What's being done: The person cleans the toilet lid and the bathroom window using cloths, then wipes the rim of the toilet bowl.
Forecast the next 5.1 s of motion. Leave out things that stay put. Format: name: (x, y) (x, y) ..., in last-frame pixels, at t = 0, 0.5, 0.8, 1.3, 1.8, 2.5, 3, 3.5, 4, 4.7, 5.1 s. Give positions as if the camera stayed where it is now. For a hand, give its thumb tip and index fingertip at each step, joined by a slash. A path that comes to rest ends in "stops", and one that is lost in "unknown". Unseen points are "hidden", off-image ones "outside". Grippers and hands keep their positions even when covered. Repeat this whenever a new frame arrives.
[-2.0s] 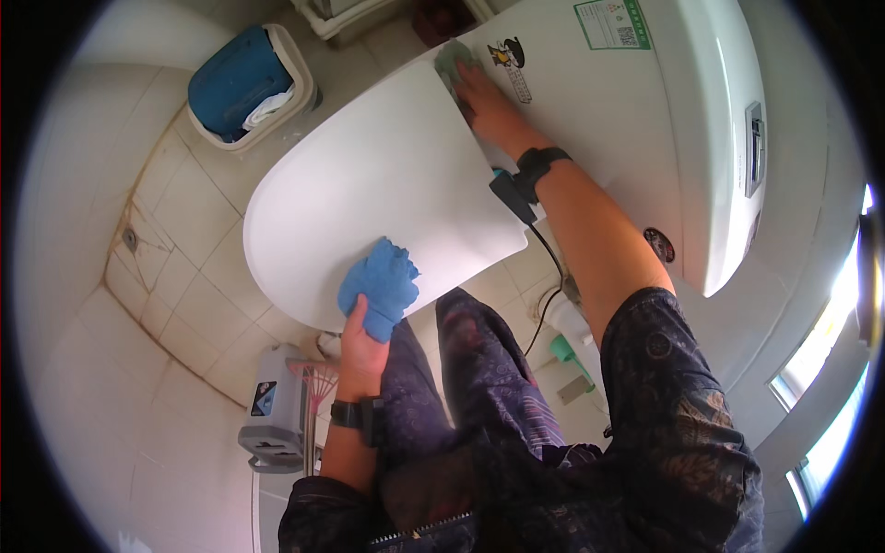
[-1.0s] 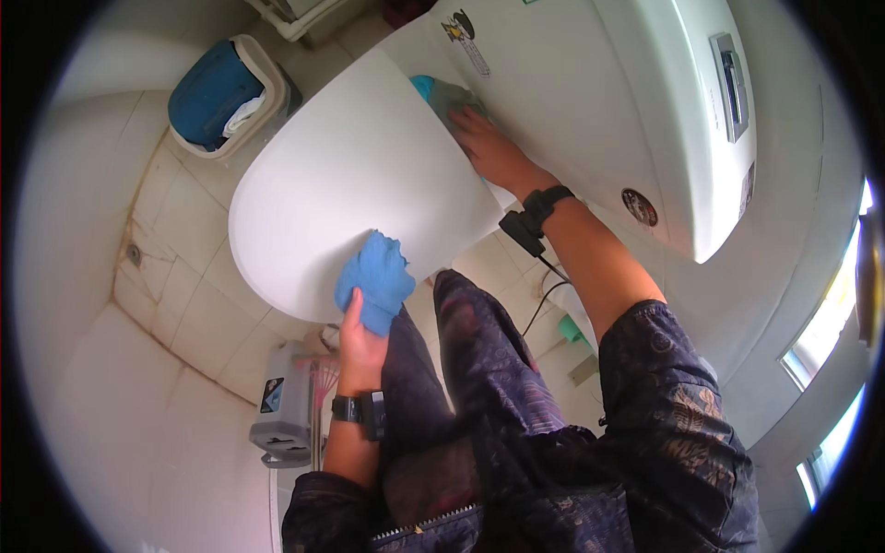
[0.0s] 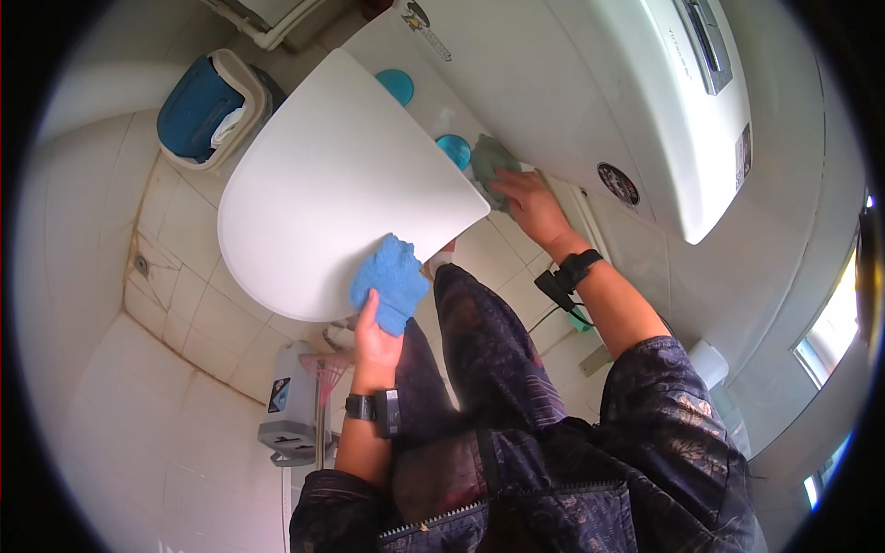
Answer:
blue cloth: (390, 282) (392, 276) (387, 275) (378, 280) (362, 291) (312, 314) (270, 336) (285, 327) (295, 320) (311, 310) (308, 316)
green cloth: (494, 166) (508, 179) (441, 97) (508, 177) (355, 99) (256, 159) (262, 265) (310, 106) (301, 154) (418, 159) (436, 206)
left hand: (370, 290)/(385, 268) (372, 284)/(387, 263) (367, 283)/(384, 262) (355, 289)/(373, 264) (341, 300)/(357, 275) (293, 332)/(305, 304) (254, 360)/(262, 331) (264, 351)/(274, 321) unknown
right hand: (513, 205)/(491, 184) (524, 207)/(507, 189) (455, 128)/(436, 115) (516, 182)/(501, 165) (377, 144)/(364, 102) (267, 174)/(252, 146) (297, 285)/(265, 280) (324, 142)/(304, 108) (336, 183)/(301, 164) (436, 205)/(419, 168) (454, 247)/(432, 219)

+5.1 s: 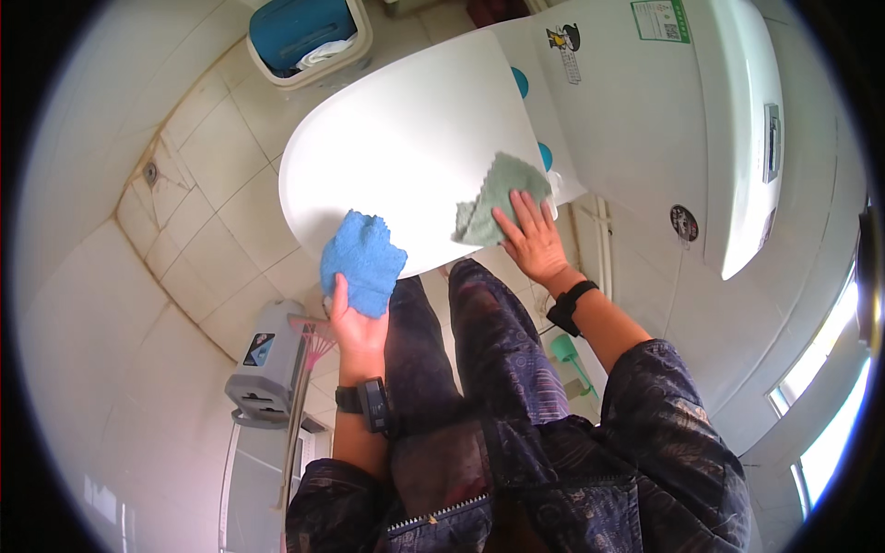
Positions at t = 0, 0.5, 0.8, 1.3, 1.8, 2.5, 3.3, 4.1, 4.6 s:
blue cloth: (352, 263) (346, 270) (315, 273) (289, 286) (308, 279) (311, 271) (315, 263) (286, 188) (368, 84)
green cloth: (502, 199) (408, 181) (415, 117) (316, 190) (388, 258) (500, 188) (355, 188) (530, 179) (541, 207)
right hand: (505, 241)/(497, 209) (419, 216)/(403, 185) (422, 167)/(402, 137) (332, 232)/(305, 214) (431, 275)/(397, 280) (501, 227)/(485, 198) (378, 228)/(348, 206) (537, 211)/(539, 184) (543, 229)/(546, 207)

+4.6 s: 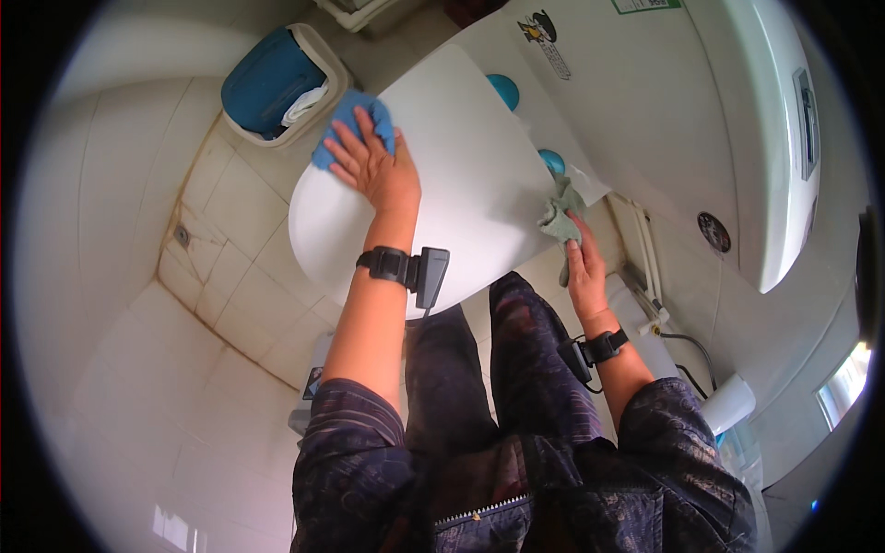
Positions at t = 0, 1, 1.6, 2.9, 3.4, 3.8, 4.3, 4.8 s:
blue cloth: (354, 130) (331, 188) (348, 272) (549, 226) (403, 182) (475, 173) (394, 187) (342, 252)
green cloth: (563, 218) (568, 218) (568, 221) hidden (603, 234) (596, 235) (602, 231) (587, 244)
left hand: (393, 133)/(353, 111) (377, 209)/(349, 181) (384, 257)/(347, 256) (552, 271)/(571, 232) (447, 215)/(429, 181) (520, 206)/(504, 169) (432, 215)/(417, 182) (378, 254)/(346, 243)

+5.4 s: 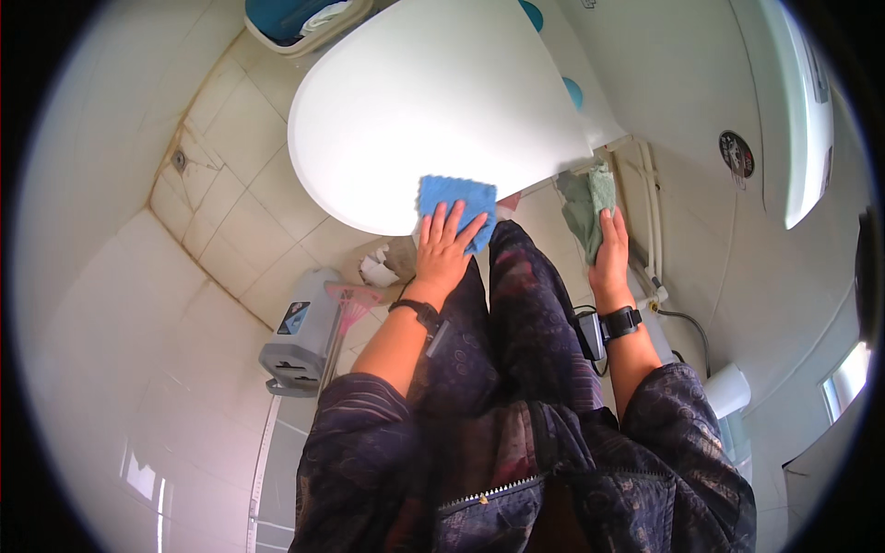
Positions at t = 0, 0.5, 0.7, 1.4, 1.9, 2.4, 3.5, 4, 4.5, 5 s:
blue cloth: (458, 210) (539, 154) (445, 130) outside outside outside (567, 112) (568, 157) (575, 60) (574, 112)
green cloth: (586, 205) (595, 210) (596, 213) (587, 216) (587, 219) (586, 221) (592, 223) (596, 226) (598, 227) (596, 233)
left hand: (469, 245)/(483, 213) (528, 199)/(557, 165) (468, 170)/(470, 131) outside outside (514, 27)/outside (579, 151)/(580, 119) (571, 198)/(573, 178) (562, 66)/(565, 52) (577, 151)/(581, 127)
right hand: (607, 211)/(600, 199) (613, 217)/(605, 203) (614, 221)/(606, 207) (605, 227)/(598, 214) (604, 229)/(597, 217) (601, 230)/(594, 218) (603, 233)/(595, 221) (603, 235)/(596, 225) (612, 237)/(605, 226) (608, 241)/(602, 231)

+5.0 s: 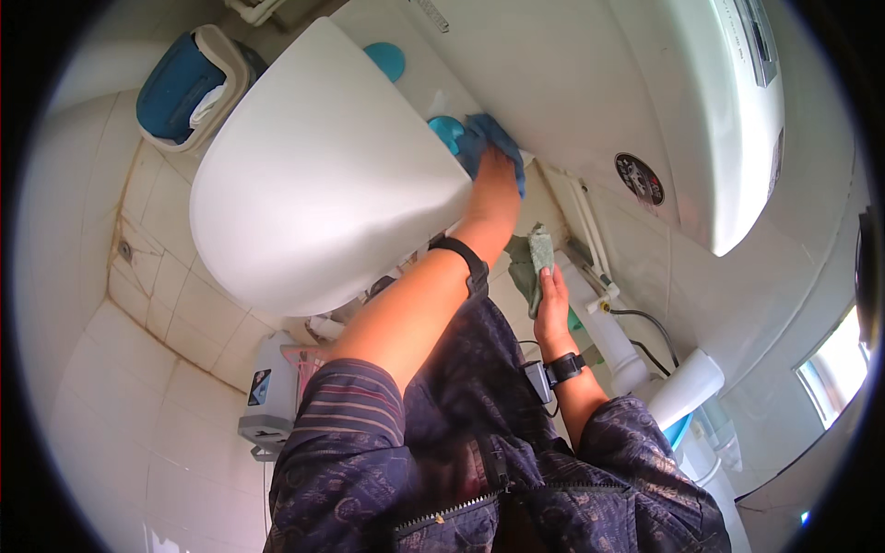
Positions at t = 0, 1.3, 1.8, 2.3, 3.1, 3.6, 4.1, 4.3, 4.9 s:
blue cloth: (491, 147) (244, 312) (182, 258) (180, 245) (171, 220) (180, 268) (190, 278) (188, 287) (197, 305)
green cloth: (532, 263) (510, 249) (536, 233) (565, 243) (263, 184) (167, 124) (148, 98) (133, 88) hidden
left hand: (500, 188)/(501, 160) (225, 316)/(232, 304) (162, 260)/(172, 244) (162, 248)/(173, 233) (152, 224)/(166, 207) (164, 273)/(178, 250) (173, 287)/(184, 264) (172, 293)/(182, 270) (184, 314)/(187, 293)
right hand: (545, 270)/(539, 258) (533, 237)/(532, 218) (563, 220)/(631, 192) (567, 204)/(629, 156) (276, 225)/(313, 151) (169, 143)/(183, 82) (146, 106)/(165, 62) (133, 94)/(151, 52) unknown

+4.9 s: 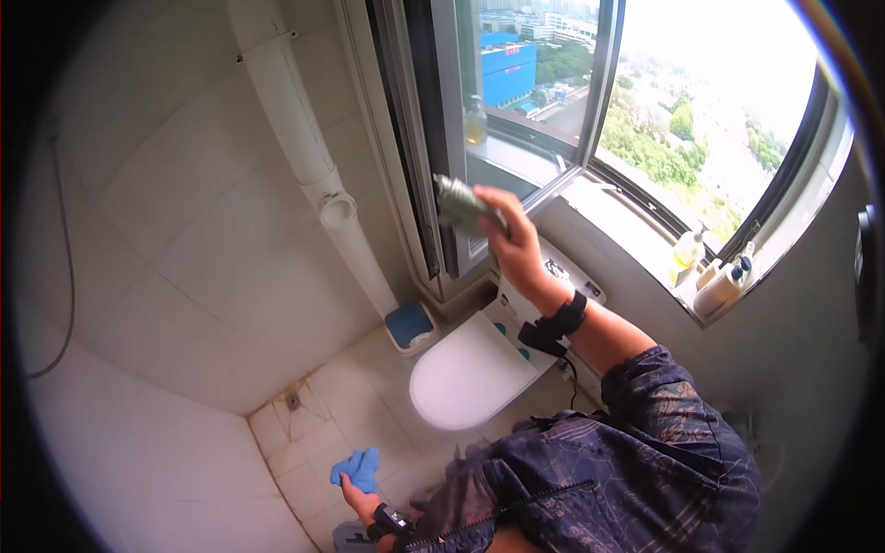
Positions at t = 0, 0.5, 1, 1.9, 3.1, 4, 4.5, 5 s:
green cloth: (463, 207) (459, 109) (457, 84) (461, 231) (494, 251) (534, 215) (557, 196) (575, 182)
left hand: (341, 471)/(352, 459) (342, 470)/(356, 455) (336, 465)/(350, 449) (341, 471)/(356, 455) (342, 464)/(359, 450) (346, 464)/(362, 449) (355, 473)/(370, 457) (354, 470)/(365, 456)
right hand: (480, 224)/(474, 200) (468, 148)/(463, 110) (476, 122)/(468, 79) (471, 256)/(465, 231) (489, 285)/(484, 253) (527, 239)/(529, 213) (555, 210)/(559, 189) (573, 188)/(571, 177)

